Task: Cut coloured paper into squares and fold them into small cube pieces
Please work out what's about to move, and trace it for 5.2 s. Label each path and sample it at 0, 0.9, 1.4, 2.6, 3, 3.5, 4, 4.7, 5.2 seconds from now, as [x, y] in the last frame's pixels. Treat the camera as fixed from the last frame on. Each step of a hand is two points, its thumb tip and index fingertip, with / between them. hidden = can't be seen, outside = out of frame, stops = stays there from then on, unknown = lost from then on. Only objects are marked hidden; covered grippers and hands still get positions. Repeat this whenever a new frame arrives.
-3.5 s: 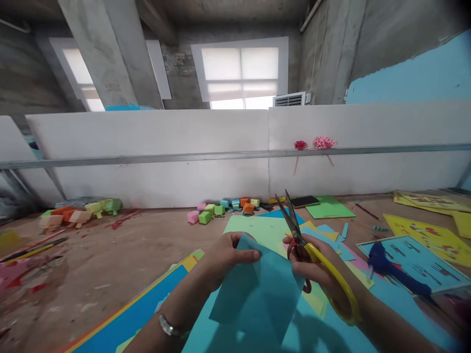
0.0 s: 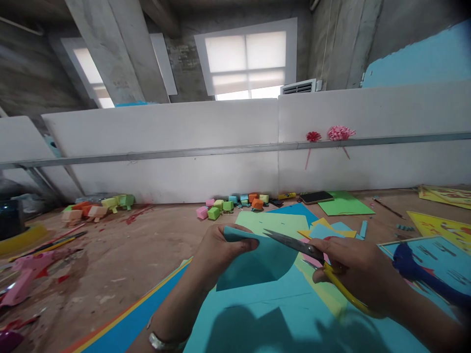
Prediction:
light blue paper square with diagonal crease: [258, 260] [264, 261] [263, 262] [266, 263] [266, 264] [266, 266] [266, 266] [270, 269] [268, 270]
left hand: [259, 244]/[253, 240] [263, 247]/[260, 245] [263, 246]/[261, 245] [264, 249]/[262, 246] [266, 251]/[263, 246] [266, 252]/[264, 248] [265, 254]/[264, 250] [269, 258]/[269, 255] [270, 257]/[266, 250]
right hand: [312, 261]/[311, 250] [307, 268]/[304, 241] [306, 272]/[304, 245] [306, 273]/[310, 250] [310, 280]/[311, 253] [308, 279]/[312, 256] [313, 280]/[312, 264] [310, 291]/[304, 256] [311, 286]/[307, 253]

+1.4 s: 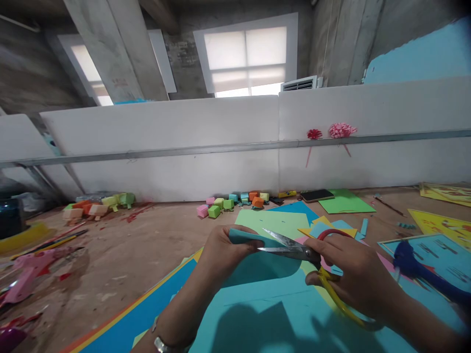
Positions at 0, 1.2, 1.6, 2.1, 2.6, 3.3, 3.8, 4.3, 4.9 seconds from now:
light blue paper square with diagonal crease: [263, 260] [266, 261] [266, 263] [266, 264] [266, 264] [270, 267] stops
left hand: [263, 245]/[261, 243] [264, 248]/[262, 244] [266, 249]/[263, 245] [266, 251]/[264, 246] [265, 252]/[264, 248] [269, 256]/[269, 253] [270, 255]/[266, 248] [272, 256]/[267, 249] [272, 255]/[270, 249]
right hand: [306, 270]/[305, 243] [307, 271]/[310, 249] [310, 278]/[312, 251] [309, 277]/[312, 254] [313, 278]/[312, 262] [310, 289]/[304, 254] [311, 284]/[307, 251] [311, 277]/[309, 255] [309, 279]/[312, 259]

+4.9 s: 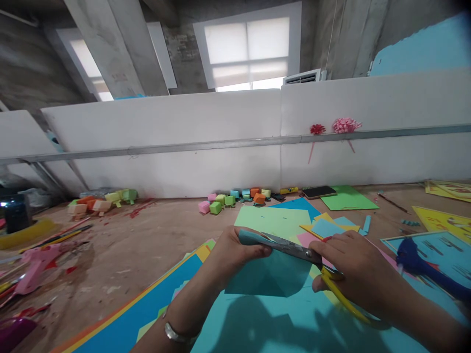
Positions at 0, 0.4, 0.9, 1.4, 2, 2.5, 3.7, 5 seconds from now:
light blue paper square with diagonal crease: [269, 266] [270, 267] [270, 272] [269, 271] [269, 273] [270, 274] [273, 281] [275, 292]
scissors with yellow and red handles: [319, 261] [319, 261] [319, 261] [319, 261] [320, 263] [319, 262] [315, 263] [310, 271]
left hand: [274, 251]/[272, 245] [273, 253]/[271, 247] [278, 253]/[275, 249] [277, 248]/[274, 248] [277, 248]/[276, 246] [278, 249]/[273, 251] [279, 260]/[280, 258] [286, 277]/[290, 269]
right hand: [310, 275]/[314, 256] [312, 277]/[316, 257] [308, 273]/[318, 257] [315, 275]/[318, 257] [309, 273]/[318, 260] [316, 272]/[307, 249] [315, 287]/[301, 255] [325, 273]/[305, 271]

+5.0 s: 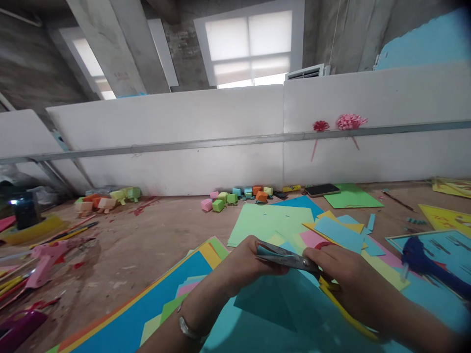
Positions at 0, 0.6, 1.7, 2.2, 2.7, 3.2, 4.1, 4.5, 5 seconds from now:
light blue paper square with diagonal crease: [278, 289] [279, 289] [275, 280] [275, 281] [277, 282] [281, 298] [305, 262] [306, 241] [265, 207]
scissors with yellow and red handles: [313, 269] [313, 269] [315, 269] [315, 269] [322, 259] [324, 253] [344, 236] [380, 244] [360, 291]
left hand: [290, 275]/[293, 267] [293, 270]/[291, 265] [278, 240]/[276, 252] [279, 239]/[272, 253] [279, 239]/[272, 253] [283, 241]/[266, 256] [286, 241]/[276, 262] [328, 245]/[337, 251] [302, 217]/[297, 237]
right hand: [329, 271]/[308, 269] [318, 269]/[308, 271] [316, 269]/[306, 266] [314, 270]/[307, 269] [312, 257]/[313, 262] [310, 272]/[308, 256] [323, 240]/[321, 228] [345, 247]/[343, 227] [346, 298]/[325, 261]

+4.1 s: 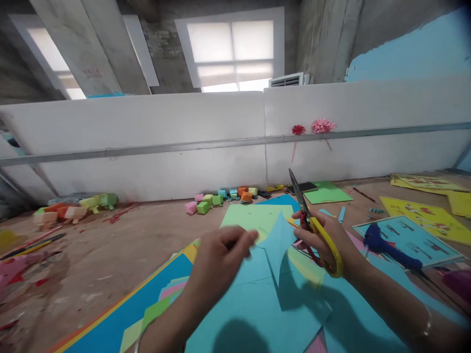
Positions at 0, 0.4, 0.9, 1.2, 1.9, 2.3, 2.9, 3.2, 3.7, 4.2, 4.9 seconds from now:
light blue paper square with diagonal crease: [279, 249] [277, 229] [242, 202] [249, 204] [262, 217] [267, 213] [262, 210] stops
scissors with yellow and red handles: [311, 224] [331, 226] [317, 264] [307, 269] [311, 273] [311, 272] [304, 273] [303, 273] stops
left hand: [260, 230]/[253, 251] [293, 230]/[305, 237] [273, 208]/[271, 227] [281, 214]/[279, 238] [294, 233]/[296, 262] [293, 232]/[293, 257] [288, 227]/[290, 245] [283, 223]/[284, 249] [281, 222]/[282, 249] [285, 224]/[285, 249] [285, 224]/[287, 249]
right hand: [293, 228]/[293, 219] [306, 230]/[307, 215] [304, 269]/[294, 245] [300, 262]/[287, 256] [298, 262]/[300, 284] [299, 262]/[305, 294] [292, 266]/[285, 265] [293, 266]/[286, 268] [290, 268]/[284, 270] [292, 271]/[284, 269] [290, 272]/[283, 273]

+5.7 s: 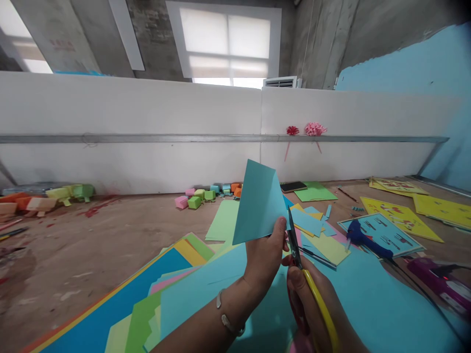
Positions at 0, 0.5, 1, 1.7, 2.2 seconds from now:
right hand: [287, 260]/[280, 266] [286, 258]/[282, 268] [287, 260]/[281, 268] [286, 267]/[278, 253] [287, 266]/[280, 265]

